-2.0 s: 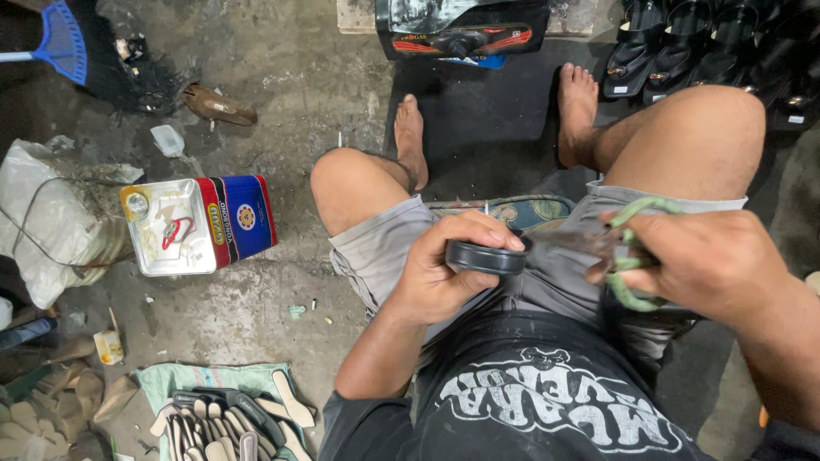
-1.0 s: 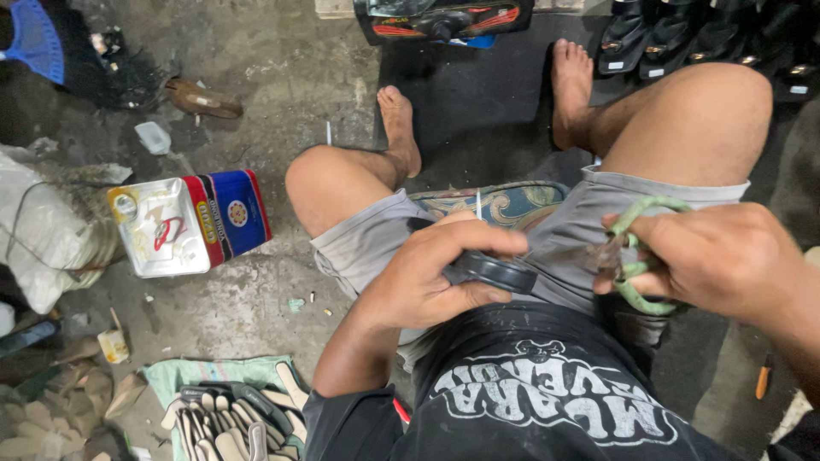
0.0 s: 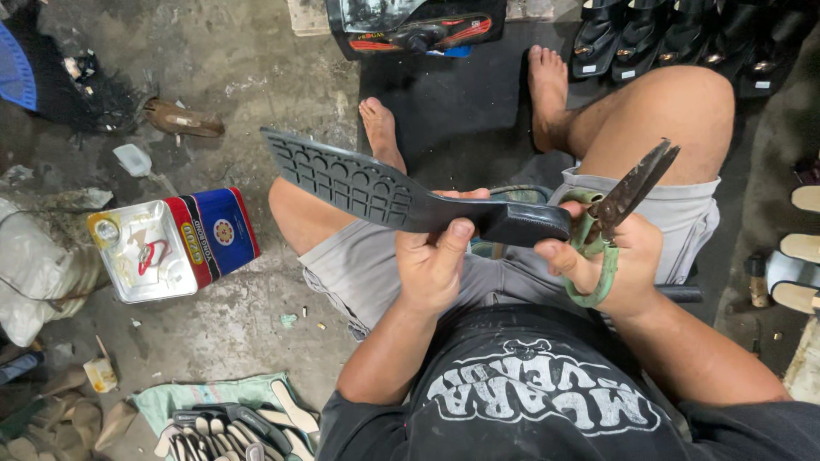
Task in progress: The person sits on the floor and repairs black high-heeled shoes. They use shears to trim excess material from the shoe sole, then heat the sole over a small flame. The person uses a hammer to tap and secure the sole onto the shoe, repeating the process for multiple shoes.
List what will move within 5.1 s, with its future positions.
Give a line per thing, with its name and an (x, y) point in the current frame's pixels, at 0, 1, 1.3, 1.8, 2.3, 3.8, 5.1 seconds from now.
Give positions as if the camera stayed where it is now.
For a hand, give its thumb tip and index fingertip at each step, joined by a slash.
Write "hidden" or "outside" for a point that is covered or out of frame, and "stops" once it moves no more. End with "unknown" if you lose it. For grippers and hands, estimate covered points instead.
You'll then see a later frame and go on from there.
green-handled shears: (602, 220) (571, 263) (595, 274) (609, 279) (616, 282) (632, 239) (579, 0)
black rubber shoe sole: (416, 205) (463, 258) (470, 270) (491, 275) (390, 241) (485, 290) (446, 199)
left hand: (465, 221)/(453, 188) (484, 260)/(484, 242) (491, 273)/(496, 254) (518, 288)/(509, 266) (521, 294)/(512, 270) (523, 233)/(523, 224) (435, 160)/(430, 113)
right hand: (544, 245)/(566, 218) (559, 300)/(569, 243) (607, 300)/(618, 250) (616, 305)/(624, 245) (642, 310)/(625, 243) (672, 252)/(667, 191) unknown

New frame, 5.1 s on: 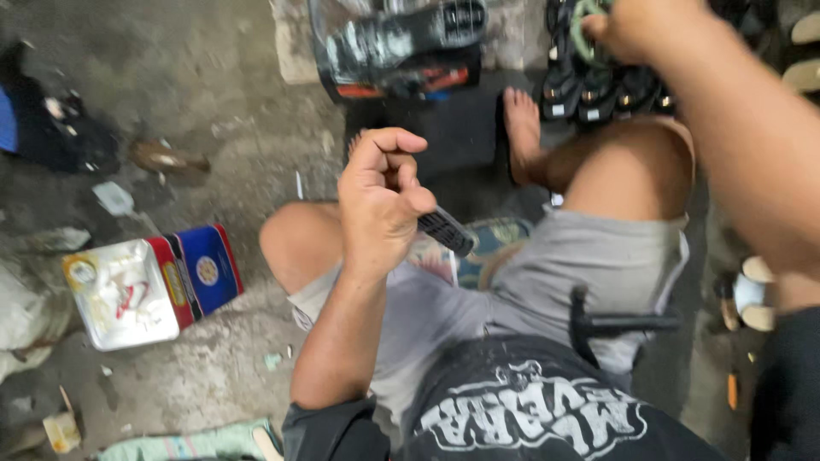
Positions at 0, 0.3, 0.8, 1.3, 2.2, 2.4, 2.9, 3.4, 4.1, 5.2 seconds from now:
green-handled shears: (540, 57) (531, 26) (513, 53) (515, 43) stops
black rubber shoe sole: (438, 225) (430, 168) (442, 167) (482, 137) (481, 148) (487, 157) (462, 25) outside outside (456, 10)
left hand: (428, 191)/(420, 151) (428, 136)/(412, 145) (451, 135)/(425, 142) (478, 177)/(460, 164) (477, 164)/(471, 160) (493, 192)/(484, 184) (443, 161)/(435, 102) (456, 28)/outside (406, 34)/outside (409, 86)/(396, 31)

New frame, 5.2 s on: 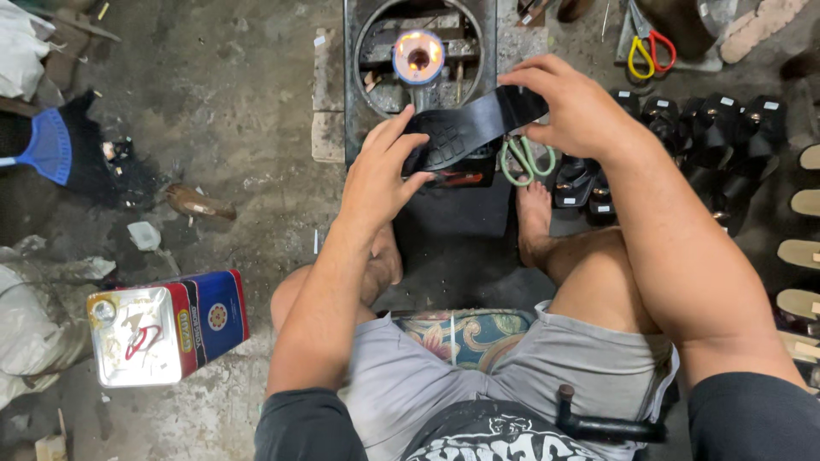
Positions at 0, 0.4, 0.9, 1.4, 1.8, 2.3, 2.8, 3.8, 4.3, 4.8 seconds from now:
black rubber shoe sole: (474, 124) (398, 75) (398, 94) (580, 306) (567, 286) (590, 297) stops
black strapped sandal with tan underside: hidden hidden hidden hidden hidden hidden outside (454, 129) (423, 22) (439, 41)
left hand: (428, 182)/(422, 140) (383, 133)/(352, 81) (389, 149)/(355, 102) (540, 302)/(541, 290) (505, 271)/(509, 249) (494, 280)/(493, 252) (582, 198)/(606, 197) (424, 141)/(435, 109) (490, 187)/(471, 150) (491, 196)/(471, 158)
right hand: (524, 133)/(503, 77) (526, 106)/(537, 36) (601, 66)/(614, 23) (797, 260)/(790, 257) (803, 424)/(799, 422) unknown

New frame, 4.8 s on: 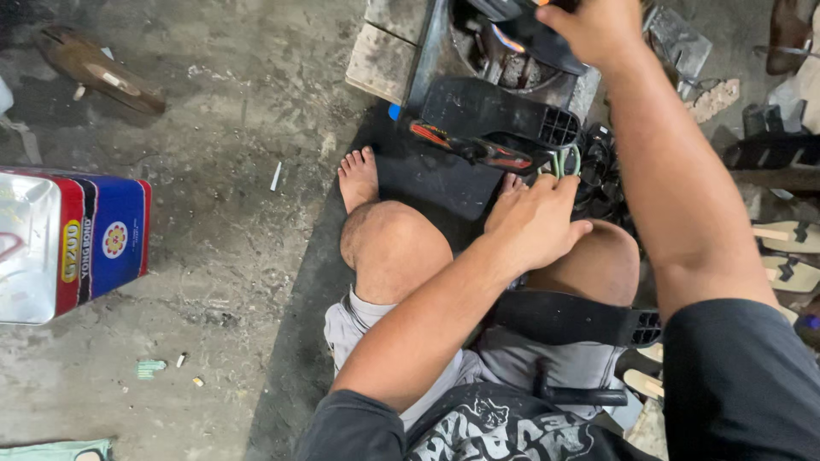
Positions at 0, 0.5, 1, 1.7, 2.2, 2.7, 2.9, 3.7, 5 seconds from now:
black rubber shoe sole: (574, 320) (574, 320) (574, 320) (574, 320) (558, 321) (659, 431) (586, 405) (574, 404) (591, 355)
black strapped sandal with tan underside: (538, 26) (588, 86) (570, 266) (544, 334) (555, 366) (564, 367) (589, 379) (577, 412) (630, 331)
left hand: (585, 227)/(567, 179) (576, 141)/(519, 92) (569, 220)/(567, 190) (555, 279)/(556, 249) (542, 319)/(535, 288) (546, 327)/(550, 298) (558, 345)/(560, 308) (613, 431)/(606, 354) (531, 378)/(510, 321)
right hand: (547, 17)/(560, 1) (626, 105)/(644, 90) (600, 343)/(585, 322) (566, 372)/(541, 366) (638, 339)/(643, 333) (666, 397)/(659, 374) (634, 412)/(623, 368) (599, 394)/(597, 362) (674, 376)/(680, 364)

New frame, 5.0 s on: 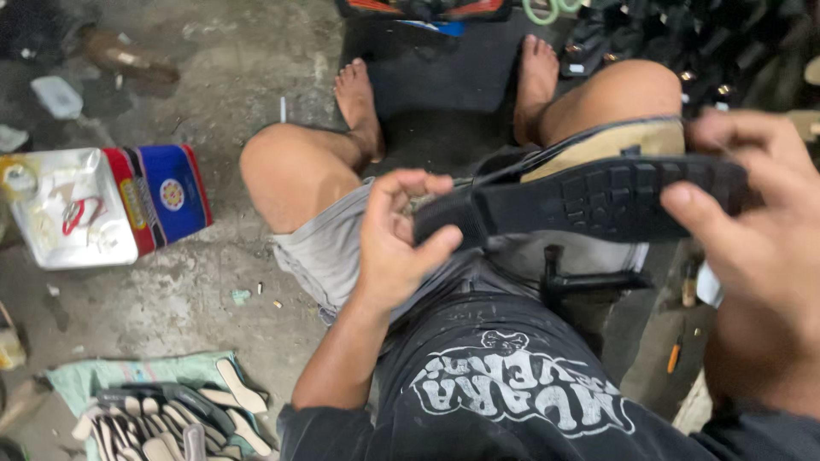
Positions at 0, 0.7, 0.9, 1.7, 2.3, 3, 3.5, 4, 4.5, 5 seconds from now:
black rubber shoe sole: (583, 202) (565, 214) (572, 213) (552, 230) (545, 228) (484, 201) (582, 152) (571, 143) (587, 135) (545, 159)
black strapped sandal with tan underside: (583, 147) (561, 164) (567, 161) (544, 198) (538, 196) (495, 172) (550, 182) (519, 168) (521, 163) (473, 159)
black-handled hammer: (589, 282) (589, 282) (589, 282) (589, 282) (589, 282) (589, 282) (589, 282) (589, 282) (589, 282) (568, 271)
left hand: (457, 234)/(423, 173) (532, 259)/(524, 229) (531, 253)/(530, 227) (538, 230)/(537, 193) (503, 226)/(507, 200) (406, 140)/(405, 107) (527, 200)/(526, 155) (596, 171)/(593, 159) (640, 265)/(638, 223) (531, 238)/(531, 224)
right hand: (661, 197)/(678, 179) (595, 188)/(617, 169) (596, 187)/(617, 166) (570, 213)/(577, 196) (586, 206)/(591, 191) (578, 278)/(590, 199) (591, 185)/(617, 146) (588, 175)/(608, 144) (631, 181)/(641, 142) (564, 304)/(547, 264)

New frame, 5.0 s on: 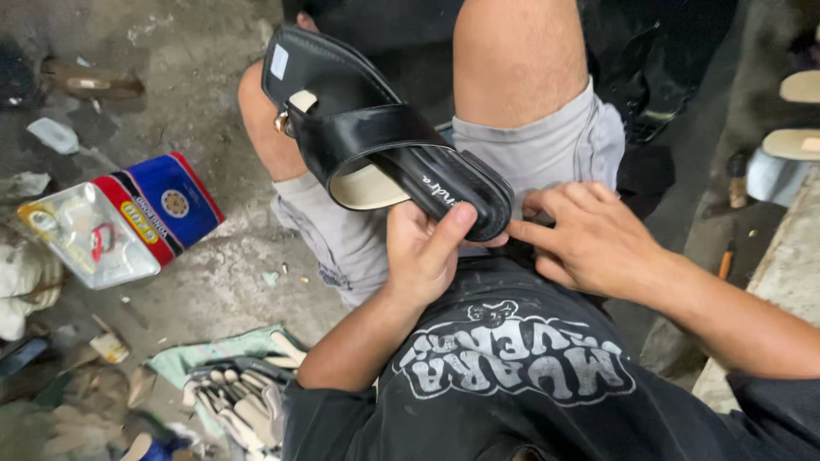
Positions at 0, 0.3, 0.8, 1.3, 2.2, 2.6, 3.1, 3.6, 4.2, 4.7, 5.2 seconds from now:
black rubber shoe sole: (416, 138) (427, 136) (450, 151) (453, 149) (459, 147) (459, 146) (361, 191) (405, 278) (420, 284) (423, 294) (426, 290)
black strapped sandal with tan underside: (378, 141) (394, 143) (415, 152) (412, 151) (417, 157) (416, 155) (408, 198) (413, 313) (427, 316) stops
black-handled hammer: (536, 224) (532, 225) (592, 259) (596, 245) (591, 231) (591, 217) (689, 140) (551, 259) (571, 264) (567, 283) (576, 282)
left hand: (464, 211)/(469, 190) (497, 250)/(493, 206) (505, 243)/(501, 222) (510, 241)/(508, 218) (505, 243)/(495, 215) (509, 239)/(495, 214) (280, 323)/(184, 281) (406, 349)/(367, 261) (426, 370)/(394, 272) (445, 352)/(403, 287) (424, 359)/(412, 281)
right hand: (543, 259)/(511, 222) (555, 263)/(523, 239) (546, 247)/(549, 230) (538, 240)/(532, 221) (543, 238)/(522, 223) (535, 231)/(517, 218) (633, 140)/(635, 124) (455, 307)/(473, 233) (456, 294)/(479, 227) (455, 308)/(482, 240) (461, 293)/(489, 239)

